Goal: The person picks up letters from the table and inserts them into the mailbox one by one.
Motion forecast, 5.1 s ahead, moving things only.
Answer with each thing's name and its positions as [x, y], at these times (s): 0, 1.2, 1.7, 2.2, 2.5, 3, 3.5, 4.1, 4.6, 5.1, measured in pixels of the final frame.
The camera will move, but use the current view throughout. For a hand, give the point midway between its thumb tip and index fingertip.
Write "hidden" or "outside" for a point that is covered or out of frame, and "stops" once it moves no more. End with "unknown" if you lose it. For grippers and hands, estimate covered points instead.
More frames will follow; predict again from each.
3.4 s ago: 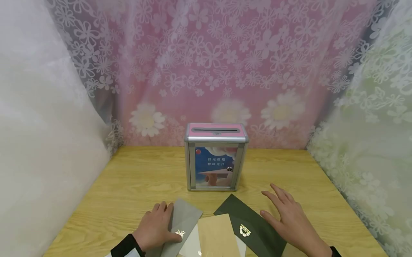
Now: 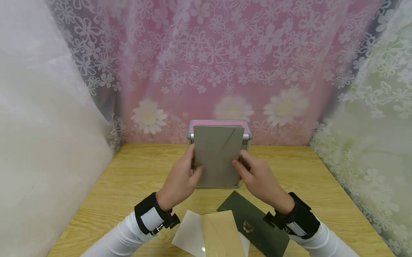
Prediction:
gray envelope: [218, 157] [222, 99] [222, 94] [220, 103] [221, 110] [222, 114] [219, 118] [219, 122] [219, 125] hidden
left hand: [206, 153] [210, 103] [209, 97] [209, 105] [210, 109] [210, 108] [207, 108] [206, 118] [207, 124] [207, 125]

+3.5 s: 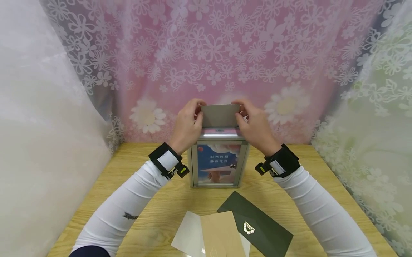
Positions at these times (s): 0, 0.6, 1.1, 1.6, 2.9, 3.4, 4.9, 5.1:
tan envelope: [222, 237] [222, 237] [222, 237] [222, 237] [224, 241] [223, 239] [220, 213] [219, 207]
left hand: [207, 108] [206, 117] [206, 124] [206, 125] [223, 220] [220, 223] [216, 182] [216, 178]
right hand: [237, 108] [235, 116] [235, 122] [236, 124] [262, 169] [261, 179] [230, 191] [229, 193]

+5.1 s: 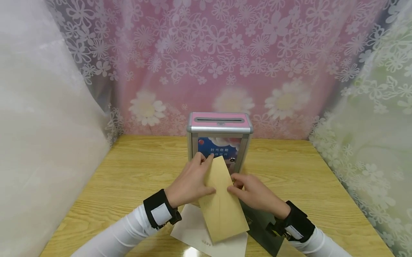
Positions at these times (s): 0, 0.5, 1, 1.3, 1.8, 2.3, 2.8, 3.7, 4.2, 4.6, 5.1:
tan envelope: [220, 200] [226, 184] [230, 161] [229, 154] [228, 128] [229, 103] [229, 82] [226, 100] [226, 107] [223, 110] [222, 115]
left hand: [217, 172] [212, 152] [217, 163] [215, 158] [214, 134] [211, 112] [211, 93] [211, 109] [211, 115] [209, 101] [210, 108]
right hand: [230, 187] [243, 177] [248, 159] [247, 151] [248, 136] [247, 111] [246, 91] [247, 86] [244, 89] [239, 100] [235, 109]

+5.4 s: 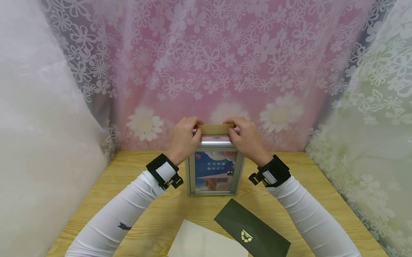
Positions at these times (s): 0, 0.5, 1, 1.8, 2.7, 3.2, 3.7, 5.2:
white envelope: [208, 245] [208, 245] [208, 245] [211, 248] [204, 247] [202, 246] [210, 224] [223, 192]
left hand: [205, 127] [205, 132] [210, 168] [209, 240] [203, 242] [199, 241] [206, 221] [210, 195]
right hand: [228, 126] [229, 130] [244, 135] [261, 169] [252, 181] [253, 180] [248, 188] [234, 185]

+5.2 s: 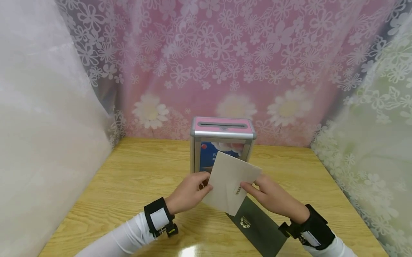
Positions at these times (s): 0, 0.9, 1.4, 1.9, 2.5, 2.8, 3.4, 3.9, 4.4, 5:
white envelope: [230, 185] [231, 138] [233, 97] [231, 86] [229, 99] [230, 105] [226, 116] [226, 122] hidden hidden
left hand: [215, 186] [215, 144] [216, 111] [216, 100] [216, 111] [216, 115] [214, 108] [213, 120] [213, 124] [239, 183]

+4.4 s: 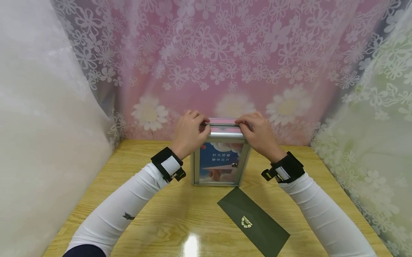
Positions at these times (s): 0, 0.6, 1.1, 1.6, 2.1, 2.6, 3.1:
dark green envelope: [253, 221] [253, 221] [253, 221] [252, 221] [247, 222] [241, 227] [239, 227]
left hand: [212, 124] [238, 183] [237, 207] [235, 210] [231, 214] stops
right hand: [241, 123] [264, 131] [271, 160] [268, 171] [266, 178] [261, 183] [262, 187]

